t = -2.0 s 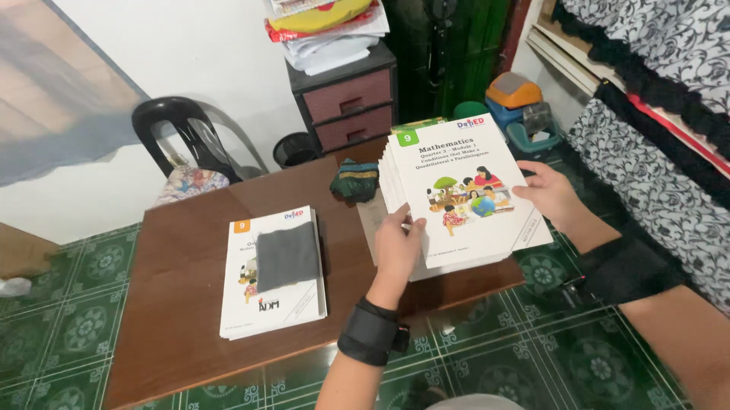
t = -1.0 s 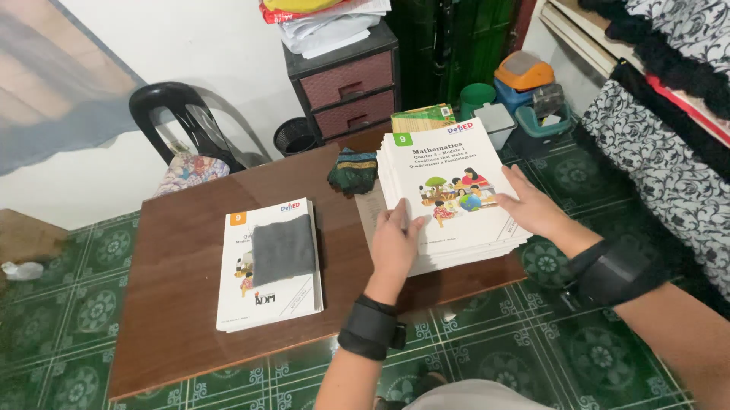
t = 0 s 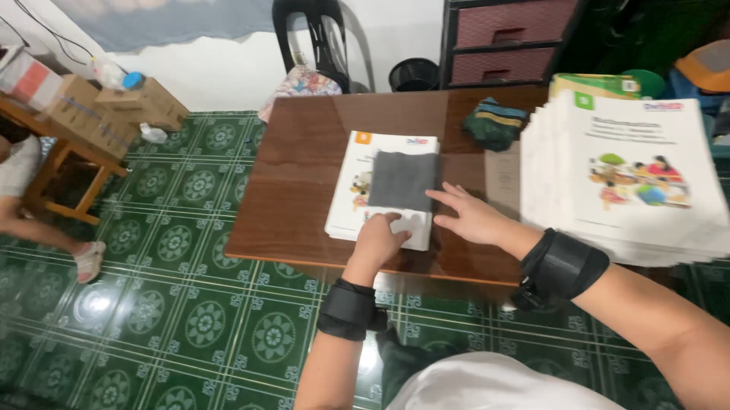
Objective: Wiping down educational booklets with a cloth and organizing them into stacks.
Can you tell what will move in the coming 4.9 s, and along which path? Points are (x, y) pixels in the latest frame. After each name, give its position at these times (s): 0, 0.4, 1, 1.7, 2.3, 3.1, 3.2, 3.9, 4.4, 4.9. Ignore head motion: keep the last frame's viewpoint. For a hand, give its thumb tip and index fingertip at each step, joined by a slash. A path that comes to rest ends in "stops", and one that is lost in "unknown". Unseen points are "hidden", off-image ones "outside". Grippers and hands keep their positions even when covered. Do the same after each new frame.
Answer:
gray cloth: (403, 181) (404, 186) (358, 166) (418, 171) (417, 229) (448, 222) (447, 222) (433, 202) (386, 205) (358, 166)
white Science booklet: (382, 190) (382, 190) (382, 190) (382, 190) (382, 190) (382, 190) (381, 190) (352, 158) (361, 201) (360, 203)
left hand: (408, 233)/(398, 216) (358, 233)/(349, 200) (349, 232)/(340, 198) (354, 227)/(343, 195) (355, 229)/(351, 198) (364, 243)/(372, 230) (363, 240)/(372, 227) (313, 195)/(308, 185) (319, 224)/(312, 233) (318, 224)/(313, 232)
right hand: (436, 221)/(427, 193) (388, 208)/(387, 177) (324, 175)/(332, 155) (386, 182)/(398, 158) (412, 247)/(400, 227) (445, 238)/(440, 216) (444, 239)/(439, 216) (427, 219)/(425, 197) (370, 229)/(370, 203) (342, 189)/(342, 166)

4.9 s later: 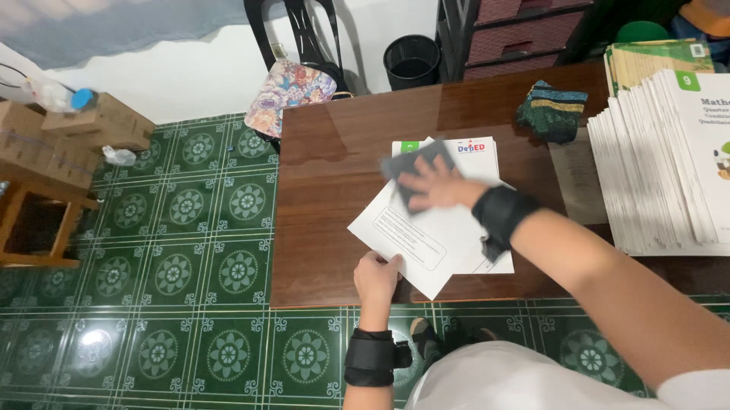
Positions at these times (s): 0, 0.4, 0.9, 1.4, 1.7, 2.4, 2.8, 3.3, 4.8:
gray cloth: (421, 177) (437, 208) (482, 208) (481, 203) (503, 193) stops
white Science booklet: (429, 219) (434, 213) (420, 211) (404, 159) (443, 213) (442, 217) (472, 188) (609, 155) (703, 125)
left hand: (398, 256)/(391, 266) (400, 252)/(392, 262) (390, 251)/(380, 252) (378, 252)/(384, 232) (454, 272)/(461, 258) (411, 232)/(385, 222) (450, 215)/(414, 195) (616, 204)/(586, 161) outside/(727, 130)
right hand: (411, 207)/(401, 179) (431, 245)/(411, 216) (472, 239)/(461, 209) (480, 215)/(472, 193) (514, 212)/(500, 201) (497, 239)/(497, 209) (542, 227)/(544, 190) outside outside

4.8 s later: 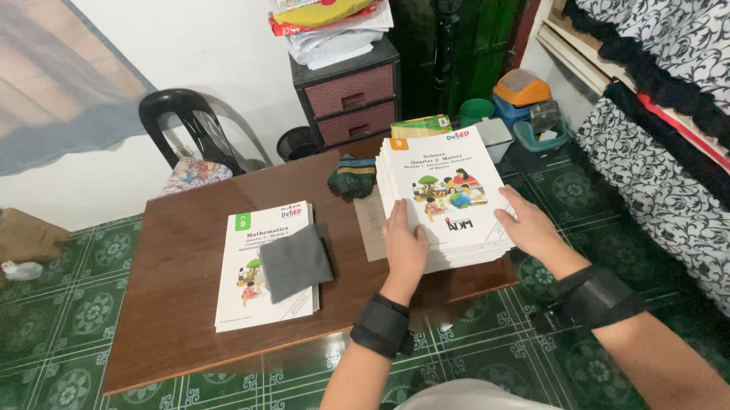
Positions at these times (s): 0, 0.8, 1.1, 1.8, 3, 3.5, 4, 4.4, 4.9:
gray cloth: (295, 263) (295, 263) (295, 263) (274, 282) (278, 278) (213, 251) (279, 245) (255, 308) (308, 310)
left hand: (417, 228)/(401, 201) (371, 249)/(352, 224) (308, 292)/(290, 271) (230, 347)/(220, 314) (233, 344)/(224, 317) (232, 343)/(223, 313) (231, 339)/(220, 313) (231, 338)/(221, 313) (250, 348)/(251, 319)
right hand: (497, 213)/(501, 189) (400, 256)/(388, 225) (327, 298)/(312, 271) (259, 308)/(254, 283) (264, 311)/(258, 282) (195, 278)/(194, 256) (263, 271)/(265, 244) (257, 344)/(241, 324) (317, 333)/(307, 313)

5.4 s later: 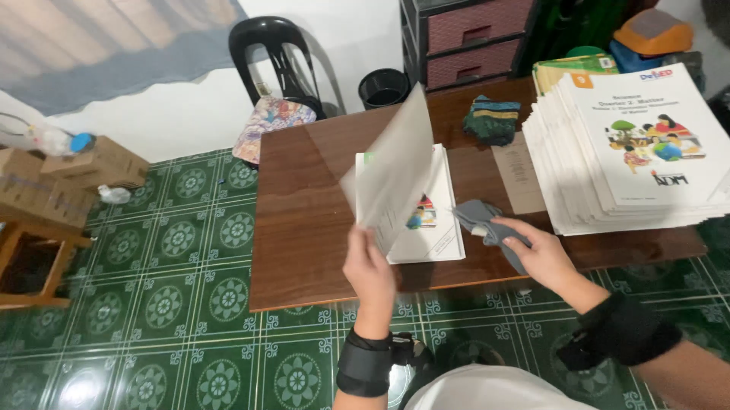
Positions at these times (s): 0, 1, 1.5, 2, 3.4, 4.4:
gray cloth: (493, 230) (411, 215) (378, 171) (419, 197) (494, 211) (494, 211)
white Mathematics booklet: (394, 171) (392, 204) (392, 197) (392, 197) (410, 138) (621, 129)
left hand: (368, 233)/(364, 222) (388, 254)/(364, 230) (391, 250)/(364, 230) (391, 248)/(364, 228) (355, 203)/(351, 178) (604, 196)/(571, 153)
right hand: (505, 240)/(495, 220) (398, 249)/(395, 220) (365, 200)/(361, 176) (411, 228)/(406, 197) (427, 212)/(433, 186) (708, 161)/outside

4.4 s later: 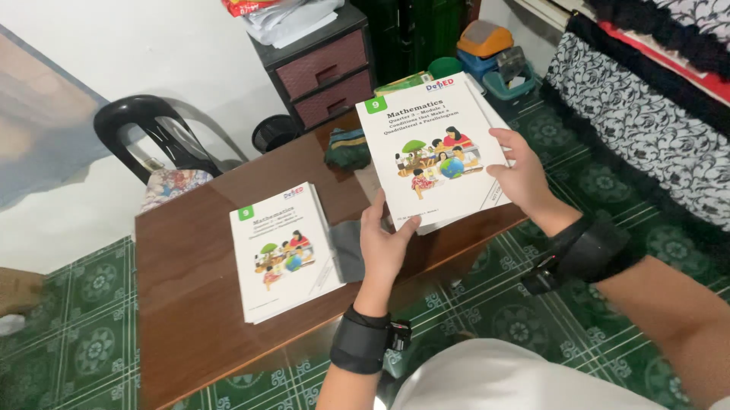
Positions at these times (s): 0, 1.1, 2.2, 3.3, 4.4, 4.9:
gray cloth: (349, 249) (349, 249) (349, 249) (350, 264) (231, 246) (290, 244)
white Mathematics booklet: (435, 151) (442, 147) (451, 148) stops
left hand: (417, 221)/(381, 191) (438, 198)/(405, 178) (410, 224)/(377, 203) (280, 319)/(251, 296) (273, 330)/(252, 308) (275, 328)/(252, 305)
right hand: (489, 169)/(491, 133) (488, 156)/(485, 131) (420, 217)/(396, 193) (347, 301)/(331, 272) (215, 282)/(208, 258) (281, 286)/(269, 257)

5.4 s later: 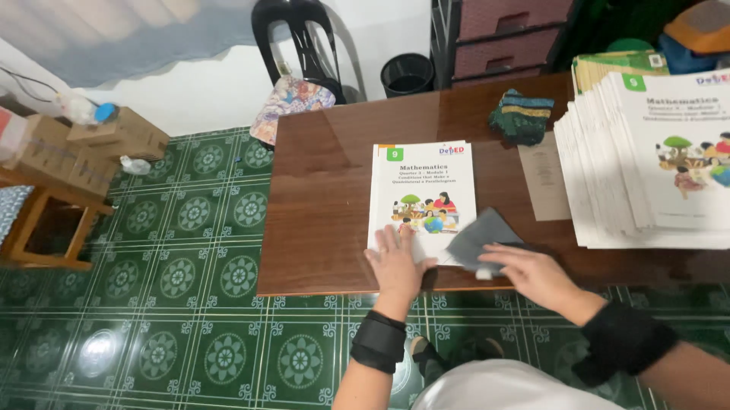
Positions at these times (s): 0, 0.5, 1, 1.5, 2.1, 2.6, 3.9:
gray cloth: (484, 243) (528, 228) (482, 194) (427, 211) (419, 152) (434, 218) (535, 216)
white Mathematics booklet: (424, 204) (434, 202) (406, 203) (415, 199) (415, 197) (415, 197) (448, 132)
left hand: (433, 261)/(404, 225) (441, 256)/(449, 230) (384, 241)/(385, 254) (407, 251)/(386, 227) (410, 249)/(388, 230) (409, 249)/(389, 228) (398, 213)/(389, 197)
right hand: (504, 271)/(481, 258) (538, 236)/(529, 215) (497, 207)/(488, 186) (420, 246)/(411, 217) (401, 183)/(399, 155) (430, 254)/(421, 221) (467, 214)/(467, 190)

